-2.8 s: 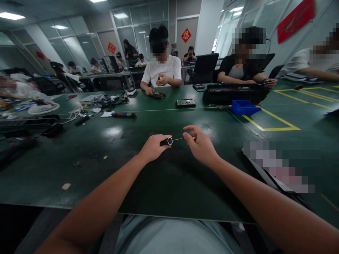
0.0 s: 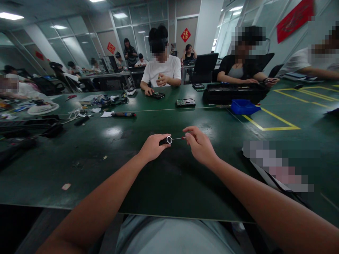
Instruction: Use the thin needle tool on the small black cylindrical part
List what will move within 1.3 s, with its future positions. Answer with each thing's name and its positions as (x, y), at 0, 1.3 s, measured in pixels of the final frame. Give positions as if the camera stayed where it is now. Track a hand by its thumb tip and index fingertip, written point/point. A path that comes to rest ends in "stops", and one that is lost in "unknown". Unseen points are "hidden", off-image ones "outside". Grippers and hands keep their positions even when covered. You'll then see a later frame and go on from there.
thin needle tool: (183, 138) (192, 125)
black cylindrical part with silver rim: (166, 140) (162, 132)
small round metal insert: (169, 140) (183, 144)
left hand: (170, 145)/(172, 136) (165, 136)/(166, 127)
right hand: (186, 133)/(182, 133) (200, 122)/(197, 123)

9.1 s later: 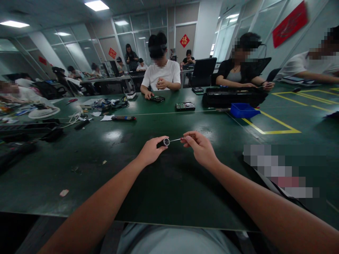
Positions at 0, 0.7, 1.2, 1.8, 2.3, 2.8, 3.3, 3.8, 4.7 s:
thin needle tool: (181, 139) (181, 141) (182, 141) (182, 141) (186, 140) (185, 139) (186, 139) (187, 133) (188, 131)
small round metal insert: (166, 142) (168, 143) (168, 144) (168, 144) (169, 144) (170, 146) (181, 149) (181, 149) hidden
left hand: (167, 147)/(170, 138) (167, 148)/(170, 139) (168, 149)/(171, 140) (168, 149)/(170, 141) (169, 148)/(173, 140) (170, 151)/(173, 141) (169, 144)/(169, 136) (174, 137)/(173, 140) (170, 138)/(172, 139)
right hand: (186, 136)/(183, 136) (184, 138)/(183, 138) (186, 136)/(182, 137) (187, 136)/(183, 135) (192, 130)/(189, 136) (190, 133)/(187, 136) (190, 133)/(188, 136) (191, 132)/(189, 130) (192, 132)/(190, 130)

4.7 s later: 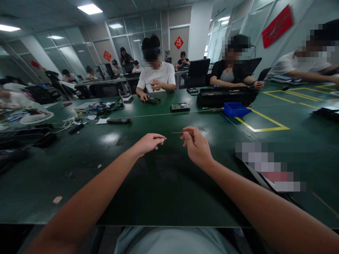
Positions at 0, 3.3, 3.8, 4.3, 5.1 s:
black cylindrical part with silver rim: hidden (56, 143) (137, 136) (165, 151) (161, 145)
left hand: (165, 140)/(167, 140) (60, 135)/(63, 132) (139, 133)/(143, 126) (164, 156)/(170, 145) (164, 149)/(166, 139)

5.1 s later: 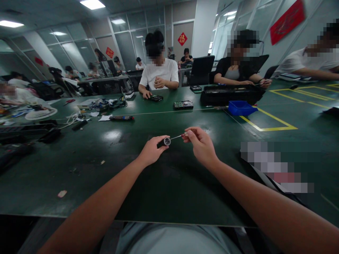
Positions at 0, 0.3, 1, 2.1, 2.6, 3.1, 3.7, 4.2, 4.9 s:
right hand: (187, 131)/(185, 131) (187, 132)/(184, 132) (179, 137)/(185, 143) (184, 138)/(178, 137) (188, 129)/(186, 133) (188, 130)/(185, 133) (181, 139)/(179, 138) (183, 136)/(178, 138) (189, 129)/(186, 135)

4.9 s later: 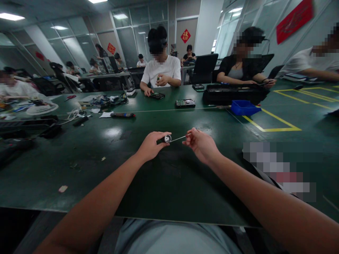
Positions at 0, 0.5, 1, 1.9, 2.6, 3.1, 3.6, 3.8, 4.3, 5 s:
right hand: (191, 127)/(188, 133) (190, 129)/(187, 132) (185, 132)/(185, 136) (187, 131)/(184, 135) (187, 131)/(185, 131) (191, 127)/(189, 133) (191, 128)/(188, 131) (189, 129)/(187, 132) (184, 135)/(182, 136) (188, 130)/(185, 131)

